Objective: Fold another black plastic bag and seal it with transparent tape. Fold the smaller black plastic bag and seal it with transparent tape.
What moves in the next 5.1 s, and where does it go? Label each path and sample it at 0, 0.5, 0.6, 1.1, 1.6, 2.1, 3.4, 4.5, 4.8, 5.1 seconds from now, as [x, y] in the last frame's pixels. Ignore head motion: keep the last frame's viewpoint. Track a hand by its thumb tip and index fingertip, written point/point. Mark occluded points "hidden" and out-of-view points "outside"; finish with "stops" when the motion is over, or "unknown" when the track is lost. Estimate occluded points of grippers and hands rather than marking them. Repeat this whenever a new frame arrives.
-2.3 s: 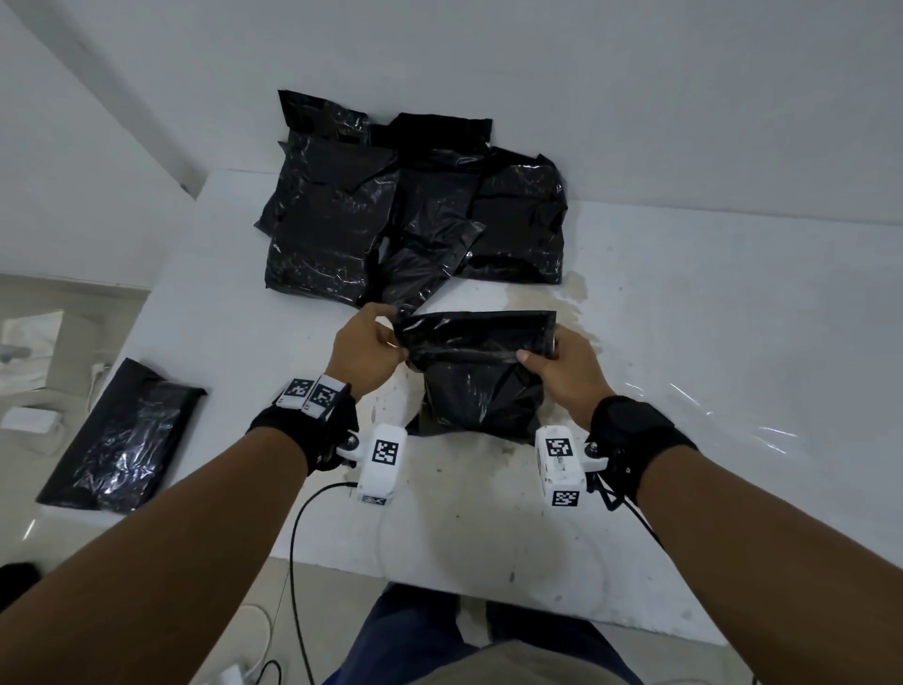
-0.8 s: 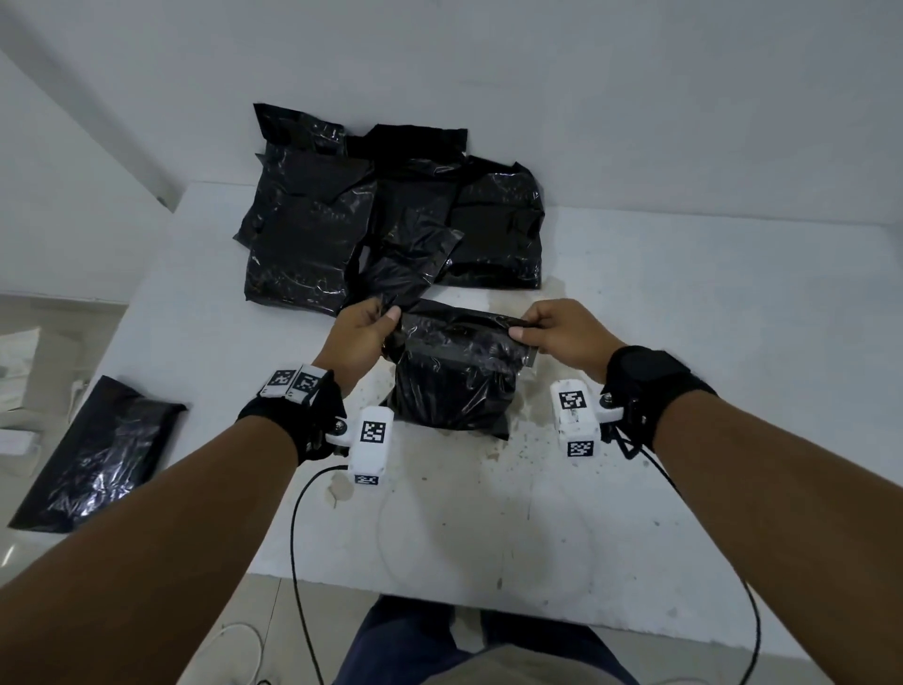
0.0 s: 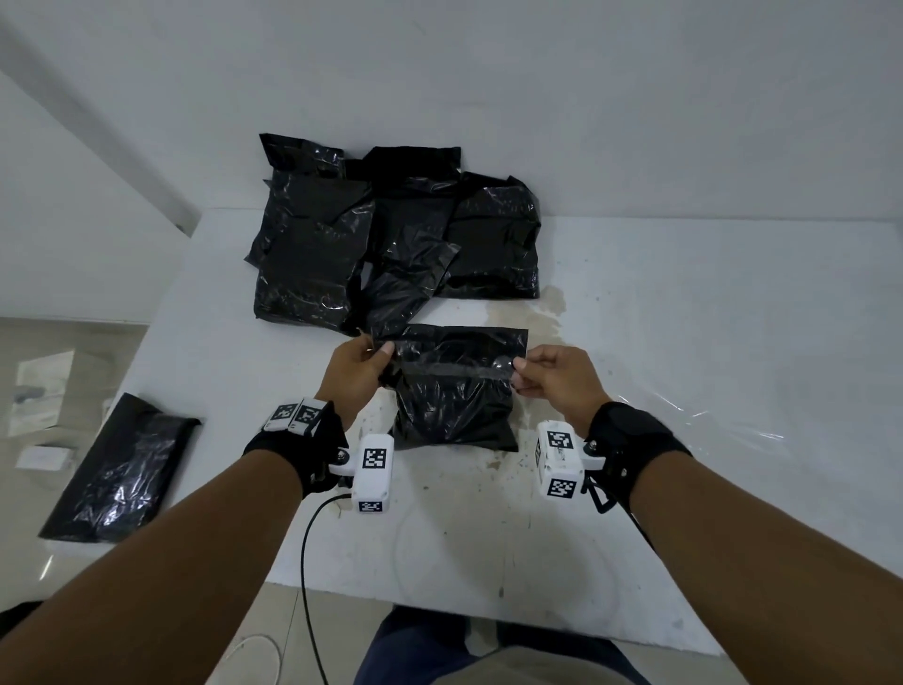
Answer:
medium black plastic bag: [453, 386] [459, 386] [457, 384] [457, 381] [456, 366] [384, 337] [272, 406] [208, 404] stops
long folded black plastic bag: [121, 469] [121, 469] [121, 469] [121, 469] [121, 469] [121, 469] [128, 433] [115, 423] stops
left hand: [391, 344]/[399, 347] [402, 350]/[402, 359] [400, 350]/[403, 355] [418, 353]/[420, 349] [409, 335]/[415, 335] [278, 304]/[292, 307] [159, 477]/[102, 435] [263, 341]/[247, 315] [371, 298]/[356, 279] [401, 287]/[390, 277]
right hand: [516, 363]/[519, 369] [510, 362]/[503, 357] [506, 359]/[501, 350] [512, 360]/[507, 356] [502, 339]/[493, 337] [362, 357]/[365, 347] [223, 460]/[231, 443] [358, 357]/[375, 368] [454, 299]/[462, 312] [471, 272]/[478, 283]

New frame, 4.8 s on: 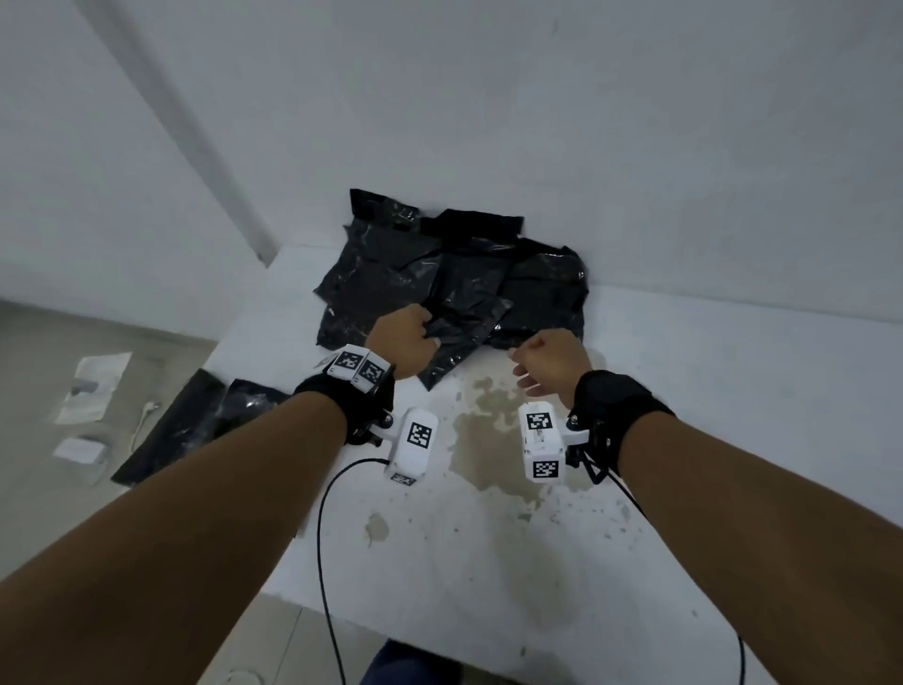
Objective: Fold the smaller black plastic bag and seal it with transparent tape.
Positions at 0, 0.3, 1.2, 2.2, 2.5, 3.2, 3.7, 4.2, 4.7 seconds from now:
small black plastic bag: [463, 333] [463, 333] [457, 329] [467, 350] [518, 382] [618, 466] [529, 445] [474, 431] [476, 445]
left hand: [436, 338]/[423, 319] [461, 331]/[450, 321] [442, 363]/[443, 354] [448, 335]/[440, 305] [518, 356]/[515, 332] [611, 414]/[608, 415] [501, 388]/[497, 418] [451, 394]/[447, 403] [444, 403]/[456, 404]
right hand: [511, 349]/[517, 362] [528, 327]/[533, 338] [475, 345]/[485, 342] [501, 344]/[492, 346] [559, 373]/[548, 372] [654, 445]/[635, 442] [563, 430]/[565, 436] [508, 411]/[508, 410] [519, 415]/[513, 407]

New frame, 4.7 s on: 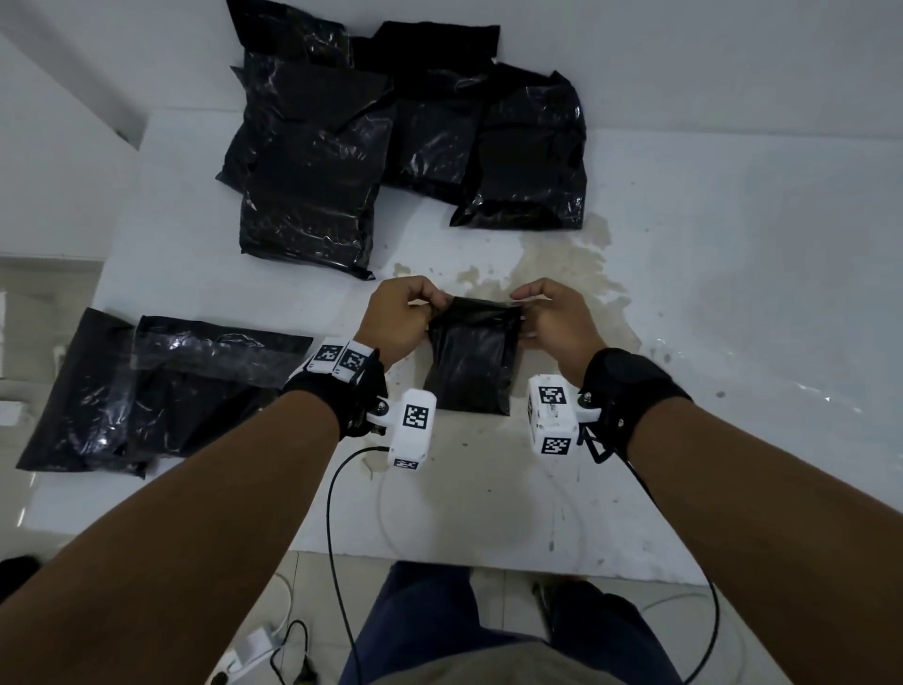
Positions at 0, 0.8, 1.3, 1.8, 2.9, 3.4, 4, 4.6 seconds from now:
small black plastic bag: [474, 354] [482, 333] [481, 325] [502, 339] [513, 387] [523, 395] [557, 414] [563, 408]
left hand: [426, 312]/[444, 311] [469, 313]/[456, 298] [469, 311]/[464, 285] [490, 319]/[481, 301] [496, 375]/[485, 370] [492, 395]/[485, 405] [528, 417]/[517, 425] [538, 404]/[526, 412]
right hand: [520, 312]/[513, 303] [503, 308]/[511, 288] [500, 316]/[496, 313] [531, 329]/[520, 336] [567, 390]/[574, 380] [685, 435]/[688, 428] [828, 497]/[819, 462] [873, 467]/[872, 434]

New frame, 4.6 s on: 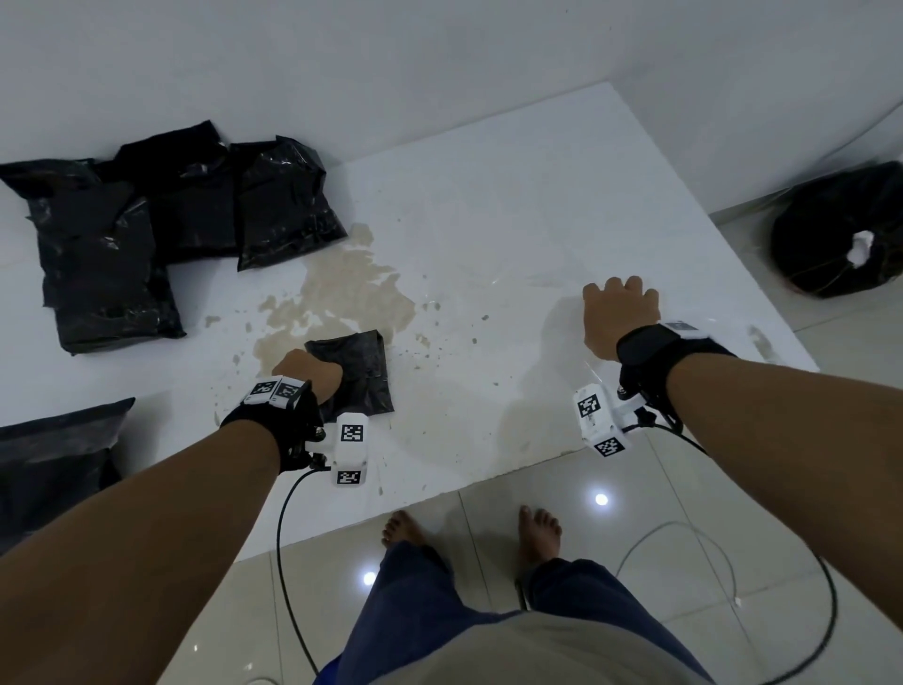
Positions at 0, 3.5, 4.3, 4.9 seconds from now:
small black plastic bag: [354, 373] [374, 371] [279, 346] [275, 349]
strip of transparent tape: hidden [455, 232] [259, 262] [267, 258]
left hand: [329, 376]/[321, 387] [340, 377]/[337, 389] [252, 346]/[247, 348] [244, 350]/[242, 356]
right hand: [601, 323]/[598, 300] [454, 228]/[456, 215] [258, 263]/[259, 248] [262, 256]/[265, 245]

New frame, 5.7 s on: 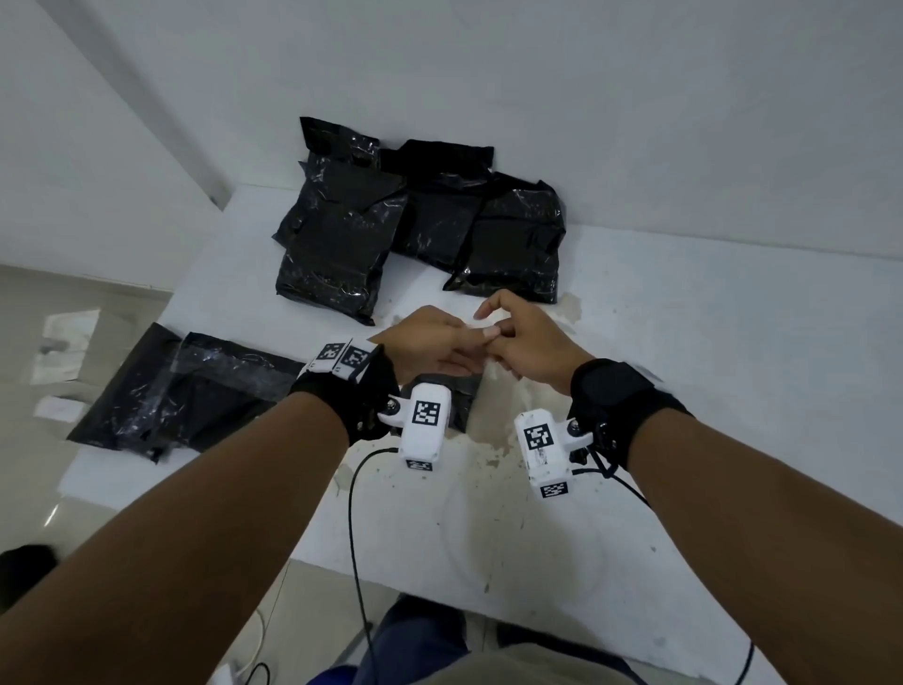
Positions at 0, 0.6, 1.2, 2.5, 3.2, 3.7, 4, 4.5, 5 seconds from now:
strip of transparent tape: [487, 333] [461, 361] [439, 352] [443, 346] [444, 349] [438, 366] [439, 374] stops
left hand: [497, 329]/[486, 351] [457, 334]/[446, 351] [405, 322]/[390, 323] [400, 318]/[393, 319] [404, 318]/[400, 316] [403, 357]/[392, 346] [409, 359]/[394, 351] [407, 362]/[391, 355] [406, 363]/[390, 359]
right hand: [485, 338]/[480, 322] [463, 375]/[475, 368] [470, 369]/[486, 384] [497, 350]/[499, 362] [485, 345]/[494, 356] [476, 370]/[486, 377] [477, 377]/[487, 389] [470, 378]/[488, 395] [469, 383]/[490, 401]

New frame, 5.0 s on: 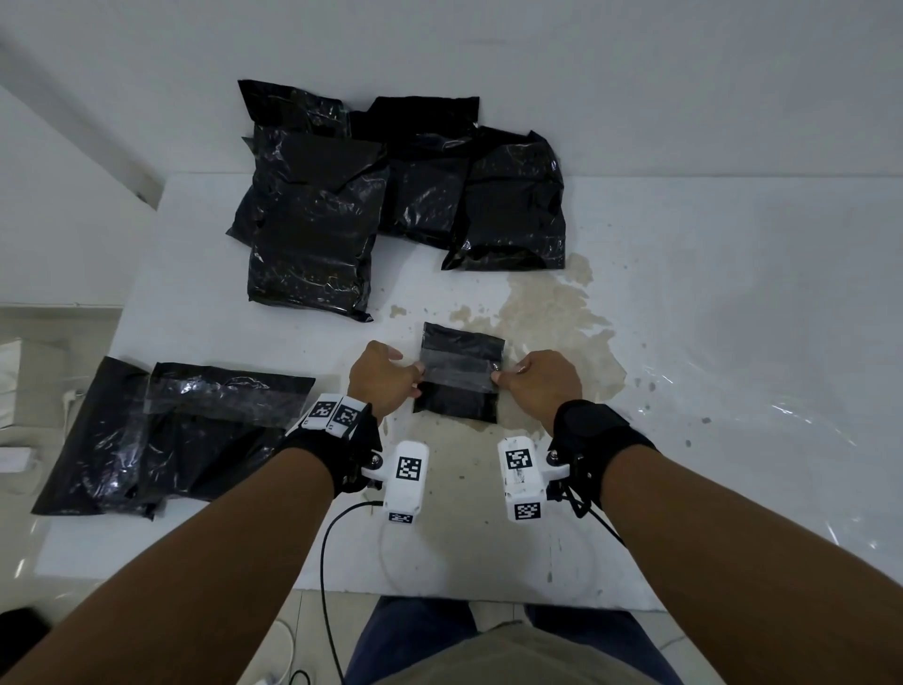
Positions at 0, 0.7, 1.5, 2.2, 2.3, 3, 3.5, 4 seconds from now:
small black plastic bag: [460, 373] [456, 375] [445, 392] [446, 390] [450, 385] [457, 360] stops
strip of transparent tape: [459, 371] [457, 373] [445, 388] [444, 385] [447, 381] [452, 356] [460, 354] [460, 352]
left hand: [420, 358]/[399, 356] [417, 368]/[396, 365] [422, 379]/[390, 367] [418, 379]/[390, 363] [419, 372]/[391, 354] [394, 317]/[374, 301] [428, 321]/[425, 319] [439, 332]/[433, 332]
right hand: [492, 369]/[520, 385] [512, 373]/[529, 386] [462, 363]/[474, 364] [459, 370]/[467, 374] [465, 365]/[470, 364] [481, 339]/[485, 343] [483, 335]/[484, 340] [479, 330]/[482, 335]

